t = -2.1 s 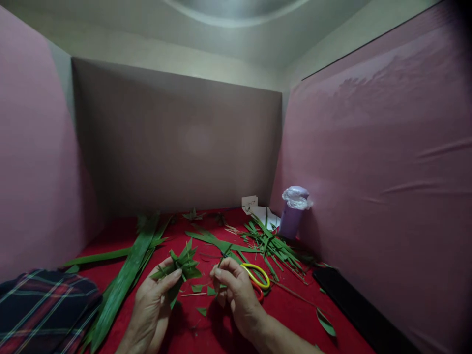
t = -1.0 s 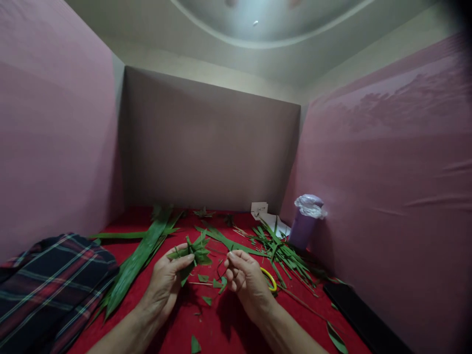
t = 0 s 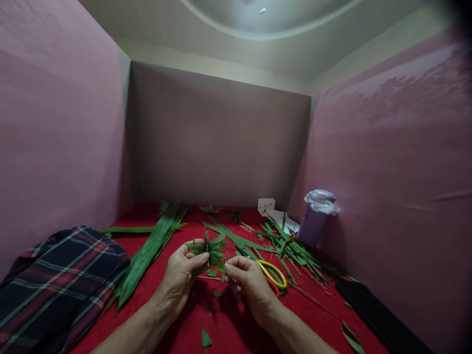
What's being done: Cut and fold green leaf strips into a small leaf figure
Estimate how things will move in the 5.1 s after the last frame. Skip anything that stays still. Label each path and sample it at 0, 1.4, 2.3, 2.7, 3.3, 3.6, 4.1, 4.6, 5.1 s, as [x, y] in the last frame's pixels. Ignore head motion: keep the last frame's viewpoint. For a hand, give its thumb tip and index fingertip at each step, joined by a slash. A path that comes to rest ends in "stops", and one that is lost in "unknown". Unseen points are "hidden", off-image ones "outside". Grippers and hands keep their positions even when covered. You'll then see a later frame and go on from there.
folded green leaf figure: [212, 253] [210, 255] [213, 254] [211, 252] [203, 243] [200, 237] [196, 235] [188, 231] [188, 230]
wooden toothpick: [209, 277] [209, 277] [209, 277] [209, 277] [209, 277] [209, 277] [213, 272] [216, 267] [229, 248]
left hand: [211, 255]/[202, 242] [212, 255]/[203, 247] [214, 256]/[205, 245] [211, 255]/[203, 248] [200, 250]/[194, 244] [195, 244]/[187, 239] [193, 242]/[184, 236] [186, 238]/[177, 232] [185, 238]/[177, 234]
right hand: [225, 264]/[228, 271] [223, 271]/[220, 278] [225, 270]/[220, 275] [225, 270]/[221, 274] [235, 255]/[231, 266] [231, 263]/[225, 267] [219, 280]/[212, 281] [227, 273]/[221, 277] [226, 256]/[228, 265]

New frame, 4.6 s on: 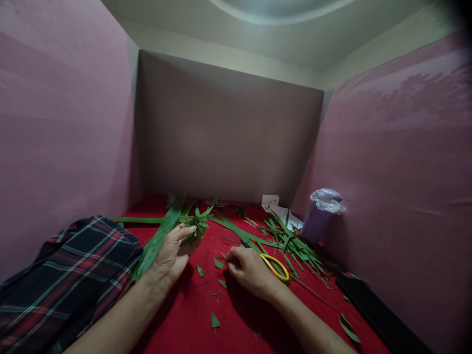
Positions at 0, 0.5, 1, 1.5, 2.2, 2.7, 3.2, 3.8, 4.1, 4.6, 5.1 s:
folded green leaf figure: [198, 224] [197, 223] [207, 235] [206, 236] [212, 237] [212, 237] [215, 239] [219, 236] [217, 239] [213, 246] [217, 244]
wooden toothpick: [223, 258] [236, 241] [210, 262] [220, 251] [222, 251] [223, 251] [224, 252] stops
left hand: [196, 230]/[187, 224] [195, 231]/[187, 226] [204, 240]/[200, 236] [204, 238]/[203, 233] [206, 246]/[209, 238] [208, 244]/[209, 233] [214, 243]/[211, 229] [216, 244]/[212, 236] [212, 240]/[211, 235] [214, 243]/[213, 237] [216, 244]/[214, 237]
right hand: [233, 264]/[228, 267] [233, 249]/[235, 257] [216, 270]/[212, 279] [227, 260]/[224, 269] [230, 266]/[222, 264] [231, 265]/[223, 262] [231, 266]/[223, 264] [230, 258]/[228, 268] [230, 260]/[226, 267] [233, 267]/[225, 262] [231, 266]/[226, 264]

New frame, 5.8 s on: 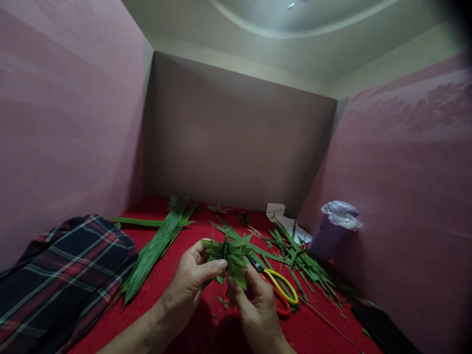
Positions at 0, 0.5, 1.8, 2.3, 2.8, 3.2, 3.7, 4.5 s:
right hand: [232, 279]/[234, 289] [232, 278]/[232, 287] [229, 278]/[229, 286] [230, 279]/[231, 290] [229, 280]/[230, 284] [229, 278]/[229, 281] stops

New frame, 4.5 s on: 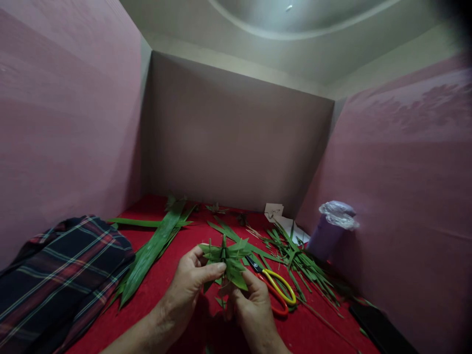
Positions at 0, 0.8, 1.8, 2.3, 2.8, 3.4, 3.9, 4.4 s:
folded green leaf figure: [229, 259] [230, 261] [232, 267] [232, 265] [229, 261] [210, 251] stops
left hand: [228, 264]/[221, 254] [228, 266]/[223, 255] [231, 272]/[220, 261] [231, 272]/[219, 261] [226, 266]/[220, 256] [209, 255]/[211, 248] [205, 251]/[207, 242] [206, 253]/[208, 246]
right hand: [224, 280]/[223, 280] [224, 280]/[222, 276] [225, 279]/[225, 282] [224, 278]/[226, 281] [224, 278]/[227, 281] [250, 261]/[231, 275] [227, 289]/[225, 276] [237, 273]/[235, 274]

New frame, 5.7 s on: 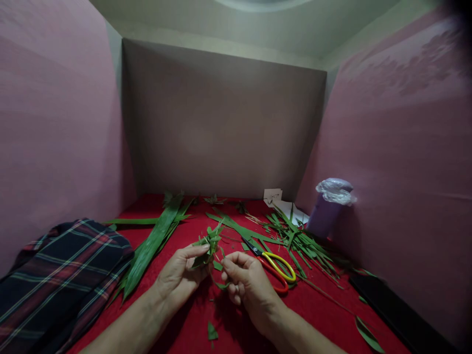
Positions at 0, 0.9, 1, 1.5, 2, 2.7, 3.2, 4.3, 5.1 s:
folded green leaf figure: [209, 245] [218, 245] [219, 246] [221, 247] [221, 248] [224, 259] [226, 266] stops
left hand: [209, 251]/[209, 245] [218, 251]/[215, 245] [217, 251]/[215, 245] [220, 253]/[218, 247] [222, 254]/[213, 243] [225, 262]/[216, 244] [228, 271]/[222, 247] [227, 270]/[221, 247] [229, 270]/[220, 250]
right hand: [225, 257]/[227, 266] [224, 259]/[227, 268] [224, 259]/[227, 268] [225, 261]/[227, 266] [227, 261]/[226, 265] [240, 245]/[239, 241] [233, 252]/[233, 257] stops

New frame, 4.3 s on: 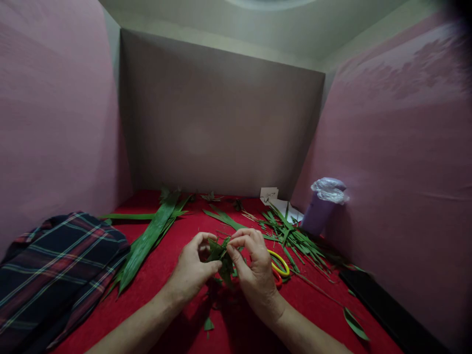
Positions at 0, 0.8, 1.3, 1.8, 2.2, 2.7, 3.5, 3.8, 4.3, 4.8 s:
folded green leaf figure: [222, 257] [222, 257] [223, 259] [209, 239] [212, 240] [200, 232] [201, 232] [204, 240] [210, 242] [204, 252]
left hand: [223, 264]/[218, 242] [226, 264]/[217, 245] [224, 264]/[217, 247] [209, 244]/[200, 239] [213, 243]/[201, 236] [200, 238]/[193, 234] [199, 240]/[196, 234] [204, 244]/[202, 236] [209, 247]/[210, 238] [201, 231]/[186, 226]
right hand: [232, 247]/[230, 252] [231, 247]/[231, 252] [235, 241]/[236, 247] [248, 230]/[247, 233] [241, 236]/[238, 240] [238, 240]/[238, 260] [221, 247]/[222, 250] [220, 258]/[216, 268] [224, 253]/[224, 259] [229, 246]/[231, 250]

